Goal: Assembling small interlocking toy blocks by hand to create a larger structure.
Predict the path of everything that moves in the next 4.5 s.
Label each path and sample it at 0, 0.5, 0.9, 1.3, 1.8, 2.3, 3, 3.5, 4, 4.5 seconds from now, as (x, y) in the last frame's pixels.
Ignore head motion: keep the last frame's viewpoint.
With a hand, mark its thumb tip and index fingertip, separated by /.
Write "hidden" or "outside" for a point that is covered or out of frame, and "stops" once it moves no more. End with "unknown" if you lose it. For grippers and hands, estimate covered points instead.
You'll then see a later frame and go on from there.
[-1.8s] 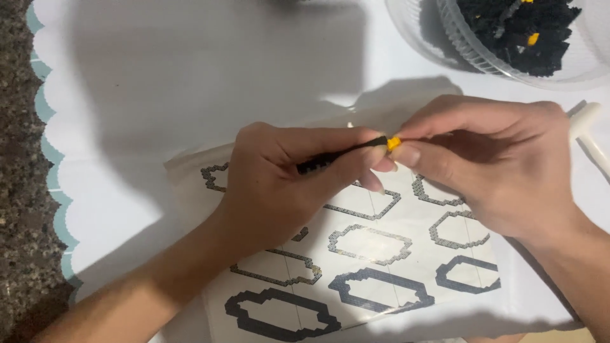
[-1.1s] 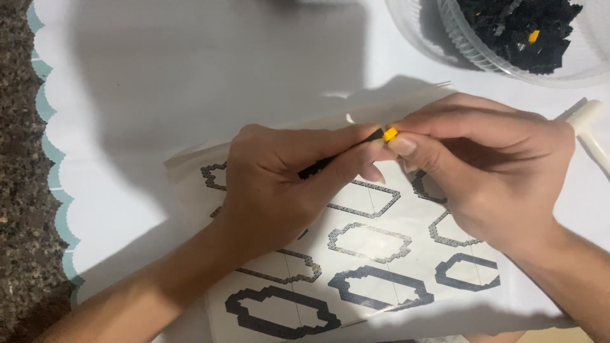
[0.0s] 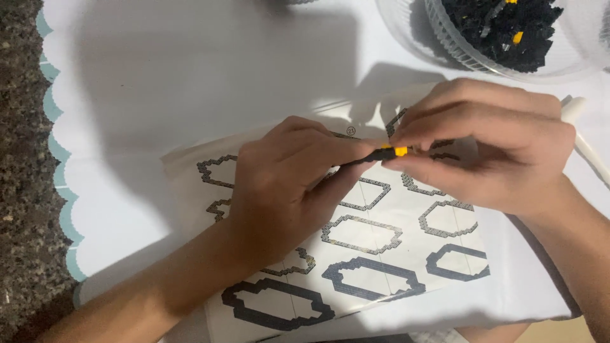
black toy block strip: (362, 158) (364, 159) (306, 95) (316, 83) (348, 131) (332, 124) (329, 122) (326, 121) (322, 112) (323, 115)
small yellow toy block: (401, 151) (405, 155) (312, 69) (317, 43) (302, 111) (283, 122) (279, 117) (279, 113) (275, 107) (275, 115)
small yellow toy block: (385, 146) (385, 146) (385, 146) (387, 141) (394, 140) (395, 122) (384, 126) (380, 126) (379, 120) (380, 119)
left hand: (367, 158)/(367, 148) (369, 154)/(371, 147) (325, 113)/(323, 122) (325, 115)/(361, 101) (365, 154)/(376, 123) (356, 138)/(361, 118) (350, 134)/(357, 123) (346, 133)/(354, 120) (346, 123)/(349, 109) (348, 124)/(348, 111)
right hand: (387, 158)/(402, 135) (386, 167)/(402, 132) (383, 167)/(389, 139) (387, 148)/(391, 139) (398, 156)/(404, 135) (405, 136)/(408, 116) (390, 136)/(391, 126) (381, 131)/(393, 127) (391, 130)/(386, 124) (392, 128)/(383, 128)

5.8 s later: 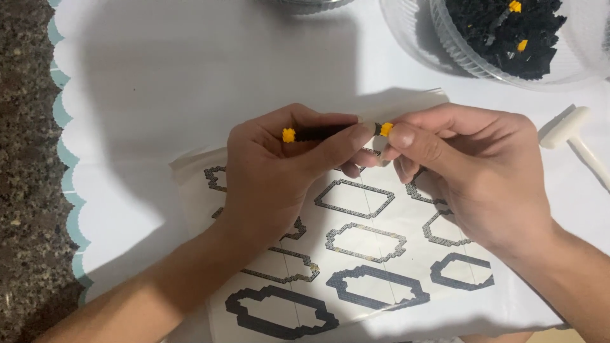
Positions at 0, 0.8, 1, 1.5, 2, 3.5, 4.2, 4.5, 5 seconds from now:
black toy block strip: (334, 131) (335, 136) (333, 135) (335, 135) (334, 137) (336, 140) (341, 149) (336, 139) (394, 167)
small yellow toy block: (288, 135) (289, 143) (285, 135) (286, 140) (287, 143) (290, 155) (296, 168) (288, 144) (344, 172)
small yellow toy block: (386, 129) (388, 131) (387, 129) (388, 130) (386, 131) (387, 128) (387, 128) (390, 132) (445, 168)
left hand: (362, 141)/(361, 127) (363, 145)/(361, 130) (361, 142)/(360, 131) (360, 138)/(359, 130) (362, 139)/(361, 131) (362, 144)/(357, 136) (367, 153)/(362, 142) (365, 147)/(362, 129) (398, 175)/(390, 163)
right hand: (397, 135)/(390, 137) (398, 133)/(390, 139) (396, 135)/(392, 139) (399, 134)/(391, 142) (397, 135)/(391, 142) (399, 134)/(395, 141) (393, 140)/(389, 141) (392, 143)/(398, 141) (434, 179)/(425, 151)

